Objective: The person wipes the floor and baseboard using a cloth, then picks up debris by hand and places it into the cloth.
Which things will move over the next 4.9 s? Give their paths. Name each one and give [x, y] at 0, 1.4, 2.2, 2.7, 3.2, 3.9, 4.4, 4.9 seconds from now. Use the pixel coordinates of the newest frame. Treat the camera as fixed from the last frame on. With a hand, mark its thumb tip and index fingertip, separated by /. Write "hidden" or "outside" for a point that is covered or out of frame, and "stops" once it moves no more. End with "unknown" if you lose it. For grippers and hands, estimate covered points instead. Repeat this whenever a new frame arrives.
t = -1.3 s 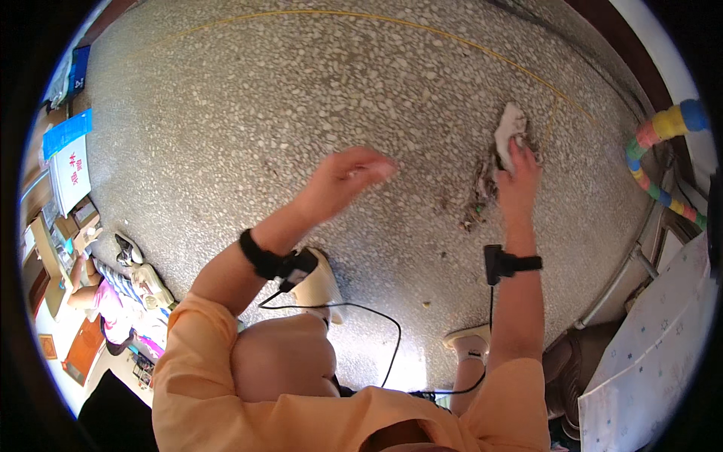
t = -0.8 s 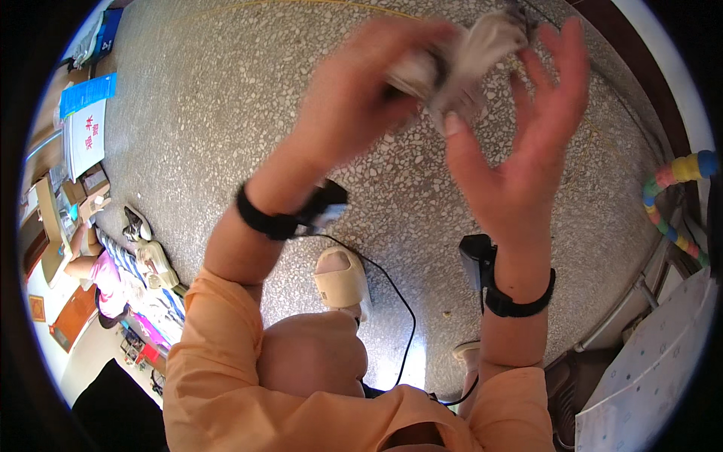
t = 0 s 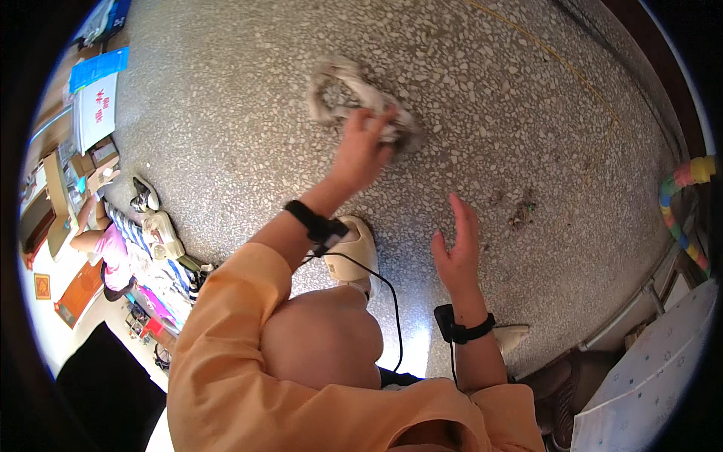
dirty white cloth: [356, 99] [403, 111] outside [562, 178] [560, 195] [580, 254] [583, 233] [525, 319]
left hand: [384, 149]/[394, 113] [401, 147]/[412, 116] [478, 6]/outside [551, 175]/[579, 175] [549, 199]/[571, 206] [581, 218]/[577, 169] [448, 198]/[457, 183] [406, 293]/[415, 291]
right hand: [442, 236]/[455, 200] [441, 246]/[448, 216] [428, 273]/[442, 247] [471, 282]/[491, 262] [465, 287]/[485, 269] [585, 280]/[609, 258] [564, 221]/[585, 222] [540, 325]/[543, 311]

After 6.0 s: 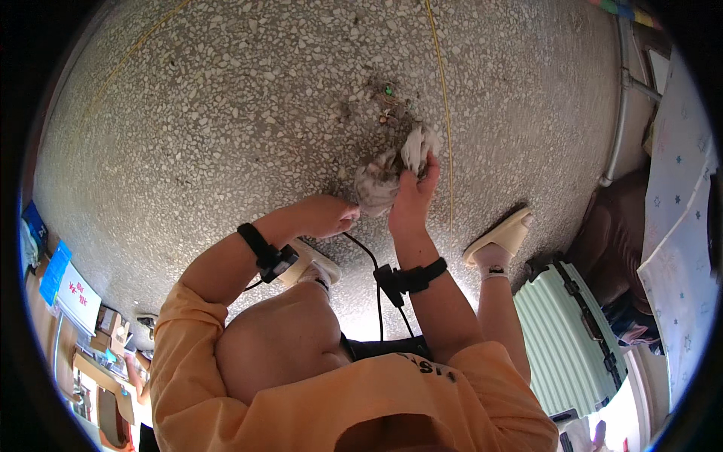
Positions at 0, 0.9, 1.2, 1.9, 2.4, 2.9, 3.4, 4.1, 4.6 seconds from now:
dirty white cloth: [395, 169] [363, 2] [371, 40] [294, 99] [519, 73] [217, 84] [229, 133] [267, 144] [276, 60]
left hand: [350, 228]/[351, 221] [350, 157]/[347, 154] [281, 156]/[284, 149] [178, 110]/[188, 96] [193, 137]/[174, 119] [191, 137]/[169, 116] [250, 168]/[224, 109] [262, 154]/[248, 114] [183, 151]/[175, 133]
right hand: [409, 177]/[427, 156] [375, 33]/[348, 10] [383, 60]/[352, 34] [303, 93]/[284, 62] [525, 66]/[538, 60] [229, 90]/[219, 81] [239, 157]/[249, 81] [292, 172]/[286, 130] [442, 6]/outside

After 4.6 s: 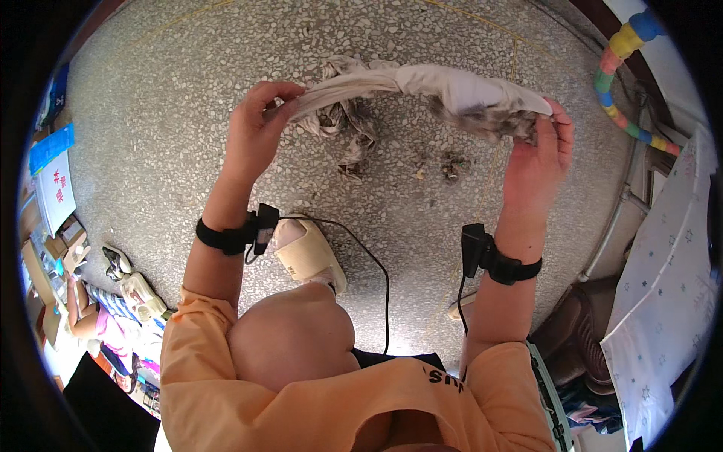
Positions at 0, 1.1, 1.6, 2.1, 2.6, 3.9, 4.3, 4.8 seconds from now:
dirty white cloth: [435, 90] [342, 133] [352, 161] [328, 157] [346, 191] [512, 106] [562, 239] [580, 146]
left hand: [294, 106]/[297, 87] [312, 117]/[306, 75] [345, 151]/[354, 140] [297, 145]/[303, 121] [334, 184]/[332, 164] [316, 149]/[320, 94] [514, 244]/[540, 198] [509, 213]/[523, 157]
right hand: [541, 115]/[544, 102] [369, 191]/[378, 162] [348, 161]/[365, 135] [322, 171]/[341, 131] [332, 225]/[361, 176] [496, 104]/[504, 90] [557, 241]/[569, 237] [568, 139]/[574, 130]

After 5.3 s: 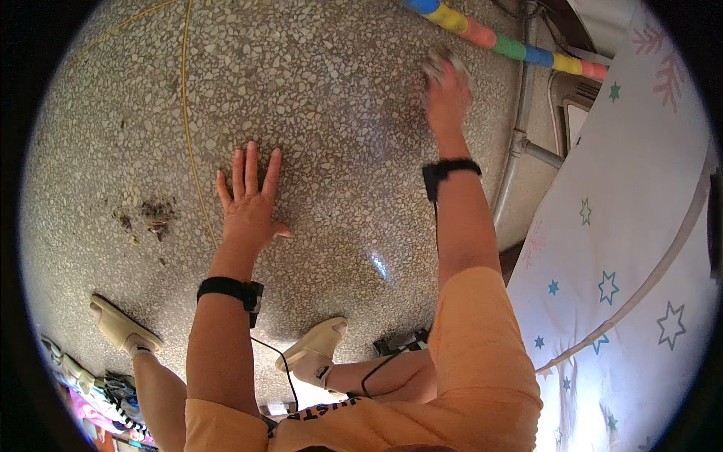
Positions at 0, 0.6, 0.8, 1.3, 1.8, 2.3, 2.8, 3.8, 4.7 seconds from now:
dirty white cloth: [445, 72] [424, 41] [485, 75] [509, 84] [475, 226] [485, 196] [496, 89] [396, 241] [309, 446]
left hand: [286, 233]/[276, 151] [284, 236]/[272, 154] [284, 235]/[276, 153] [281, 237]/[273, 154] [272, 237]/[268, 153] [280, 232]/[277, 150] [271, 227]/[271, 151] [264, 305]/[270, 289] outside/[153, 432]
right hand: [438, 83]/[444, 68] [432, 65]/[429, 39] [480, 82]/[488, 71] [496, 88]/[514, 69] [464, 226]/[482, 206] [479, 187]/[495, 178] [488, 109]/[495, 84] [380, 250]/[400, 226] outside/[315, 428]

